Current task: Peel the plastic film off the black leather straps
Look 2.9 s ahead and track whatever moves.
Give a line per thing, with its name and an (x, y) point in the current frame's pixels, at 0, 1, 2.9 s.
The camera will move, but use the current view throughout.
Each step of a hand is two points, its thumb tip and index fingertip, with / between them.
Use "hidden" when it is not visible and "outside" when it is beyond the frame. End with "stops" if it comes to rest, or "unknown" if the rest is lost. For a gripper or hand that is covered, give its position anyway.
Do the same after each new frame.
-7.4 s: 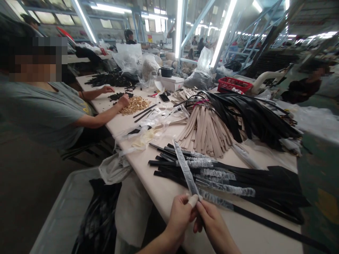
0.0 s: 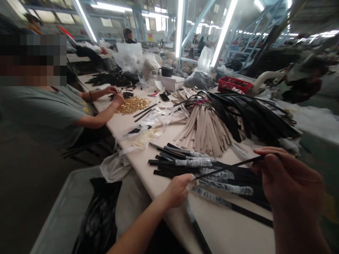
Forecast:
clear plastic sleeve: (190, 190) (213, 168) hidden
left hand: (195, 184)/(198, 189) (187, 171)/(194, 158) (157, 151)/(157, 154)
right hand: (268, 158)/(264, 153) (270, 154)/(273, 153) (201, 172)/(203, 178)

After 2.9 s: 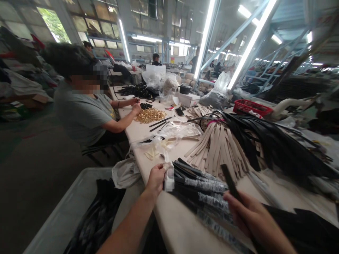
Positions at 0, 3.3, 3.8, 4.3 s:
black leather strap: (241, 210) hidden hidden (230, 212)
clear plastic sleeve: (169, 176) hidden (223, 187) (217, 194)
clear plastic sleeve: hidden (174, 136) (176, 143) (176, 143)
left hand: (170, 163)/(170, 166) (178, 118)/(177, 117) (211, 193)/(213, 203) (213, 207)/(212, 211)

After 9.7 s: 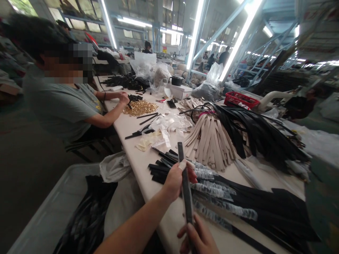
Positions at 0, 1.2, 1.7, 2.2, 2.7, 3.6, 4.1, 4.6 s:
black leather strap: (188, 208) (196, 235) (198, 222) (237, 185) (225, 196) (219, 190) hidden hidden
black leather strap: hidden hidden hidden hidden hidden hidden (238, 126) (242, 110)
clear plastic sleeve: (186, 187) (194, 221) (195, 221) (207, 187) (216, 186) (216, 186) hidden hidden
left hand: (186, 162)/(193, 169) (193, 192)/(199, 196) (196, 193)/(200, 192) (190, 198)/(195, 187) (173, 173)/(180, 163) (182, 170)/(184, 163) unknown
right hand: (190, 216)/(183, 211) (201, 184)/(196, 184) (209, 141)/(203, 144) (338, 169)/(336, 171) (292, 197)/(302, 194) (228, 152)/(228, 155) (242, 130)/(244, 129) (246, 118)/(246, 116)

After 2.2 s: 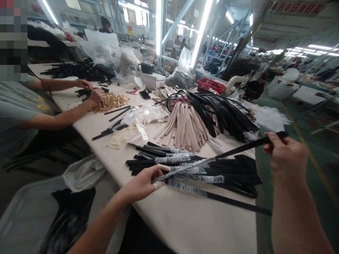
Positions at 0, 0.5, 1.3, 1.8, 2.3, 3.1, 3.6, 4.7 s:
black leather strap: (204, 162) (197, 173) (193, 170) hidden hidden hidden hidden hidden
black leather strap: hidden hidden hidden (208, 111) (207, 95) (200, 134) (192, 177) (173, 198)
clear plastic sleeve: (180, 170) (188, 167) (188, 167) hidden hidden hidden hidden hidden
clear plastic sleeve: (141, 130) (141, 130) (141, 130) (141, 130) (141, 130) (141, 130) (138, 130) (158, 155)
left hand: (165, 184)/(170, 173) (150, 166)/(156, 155) (158, 161)/(160, 153) unknown
right hand: (268, 133)/(267, 135) (244, 160)/(250, 156) (199, 136)/(200, 138) (211, 114)/(212, 113) (211, 103)/(211, 100) unknown

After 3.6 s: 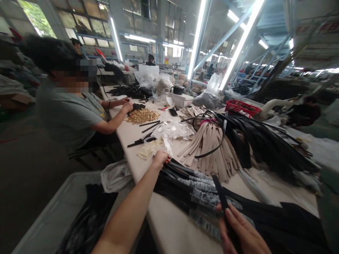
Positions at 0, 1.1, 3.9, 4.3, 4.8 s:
black leather strap: (227, 215) (201, 234) (190, 238) (188, 237) (194, 243)
clear plastic sleeve: (167, 144) (186, 174) (185, 196) (185, 194) (189, 198)
left hand: (172, 152)/(171, 153) (192, 193)/(189, 203) (188, 202)/(194, 207) (186, 205)/(193, 212) (186, 199)/(192, 205)
right hand: (224, 212)/(211, 208) (191, 202)/(186, 212) (191, 244)/outside (189, 244)/outside (194, 247)/outside

